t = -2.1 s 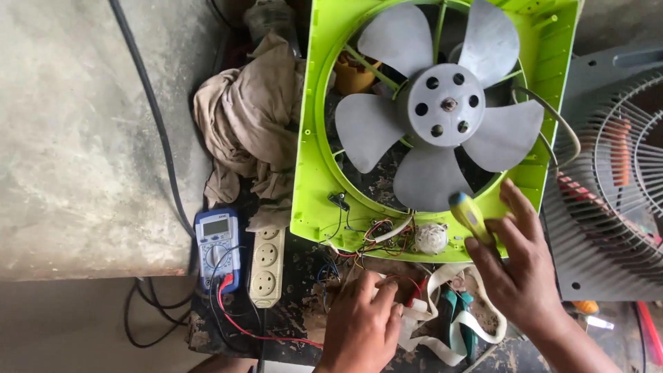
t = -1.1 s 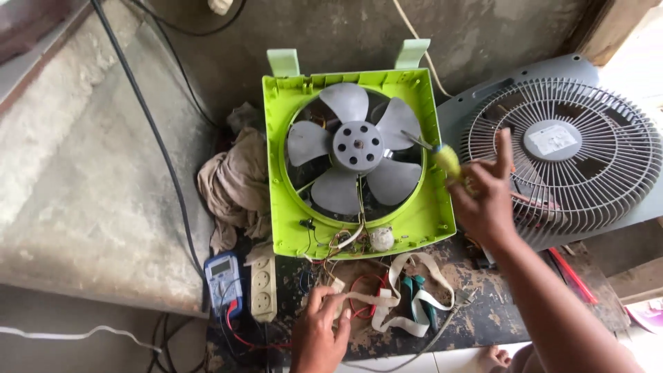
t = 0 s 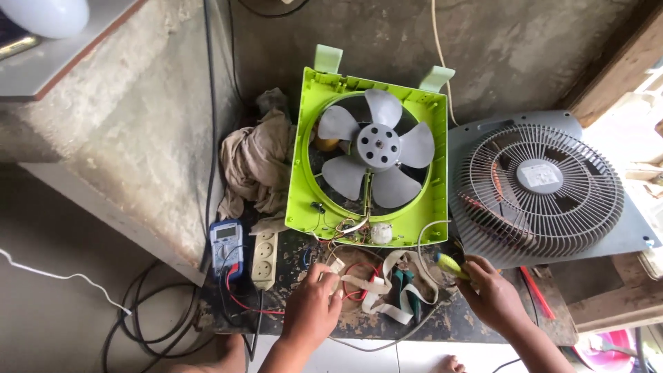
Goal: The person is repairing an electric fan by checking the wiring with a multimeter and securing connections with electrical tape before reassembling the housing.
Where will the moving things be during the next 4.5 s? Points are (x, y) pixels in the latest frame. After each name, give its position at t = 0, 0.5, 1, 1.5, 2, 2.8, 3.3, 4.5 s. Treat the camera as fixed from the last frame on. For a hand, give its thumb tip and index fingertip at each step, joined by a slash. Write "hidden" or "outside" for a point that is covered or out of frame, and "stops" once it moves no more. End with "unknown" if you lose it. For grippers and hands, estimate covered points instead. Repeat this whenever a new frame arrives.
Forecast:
yellow-green screwdriver: (450, 264) (462, 292) (501, 334) (451, 328) (451, 271) (444, 275) (452, 271) (455, 271)
left hand: (337, 290)/(335, 286) (338, 288)/(335, 280) (333, 283)/(330, 270) (340, 271)/(329, 272) (336, 267)/(338, 269) (330, 271)/(337, 272) (328, 276)/(333, 278) (334, 267)/(335, 272)
right hand: (457, 282)/(460, 274) (474, 303)/(474, 292) (510, 347)/(502, 320) (445, 335)/(453, 296) (446, 281)/(450, 255) (443, 281)/(444, 261) (443, 275)/(449, 253) (449, 281)/(448, 260)

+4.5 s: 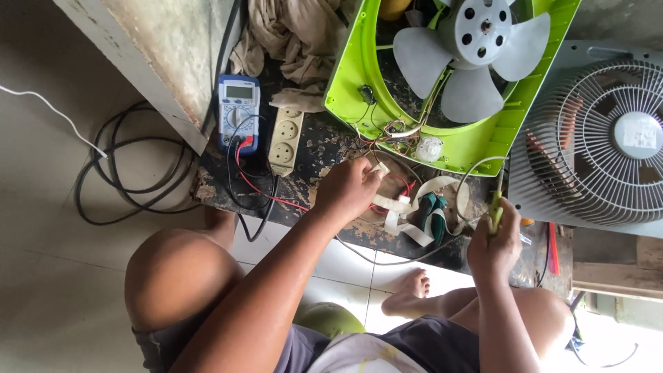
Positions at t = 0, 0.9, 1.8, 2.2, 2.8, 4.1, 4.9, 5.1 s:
yellow-green screwdriver: (495, 210) (495, 208) (488, 198) (488, 196) (487, 193) (491, 197) (491, 202) (493, 205)
left hand: (379, 173)/(372, 178) (368, 178)/(370, 178) (370, 173)/(365, 176) (371, 173)/(369, 179) (383, 169)/(377, 176) (371, 170)/(365, 186) (364, 183)/(365, 183) (368, 183)/(369, 181)

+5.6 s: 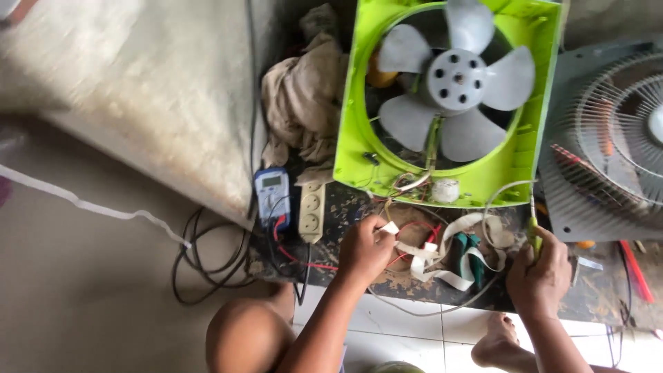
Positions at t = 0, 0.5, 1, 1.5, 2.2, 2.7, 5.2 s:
left hand: (388, 236)/(391, 235) (382, 236)/(387, 234) (380, 232)/(385, 235) (387, 226)/(387, 226) (376, 224)/(372, 219) (229, 236)/(201, 197) unknown
right hand: (519, 248)/(530, 229) (518, 245)/(522, 229) (525, 247)/(527, 229) (524, 248)/(525, 229) (530, 249)/(528, 231) (538, 247)/(541, 229) (525, 253)/(529, 227)

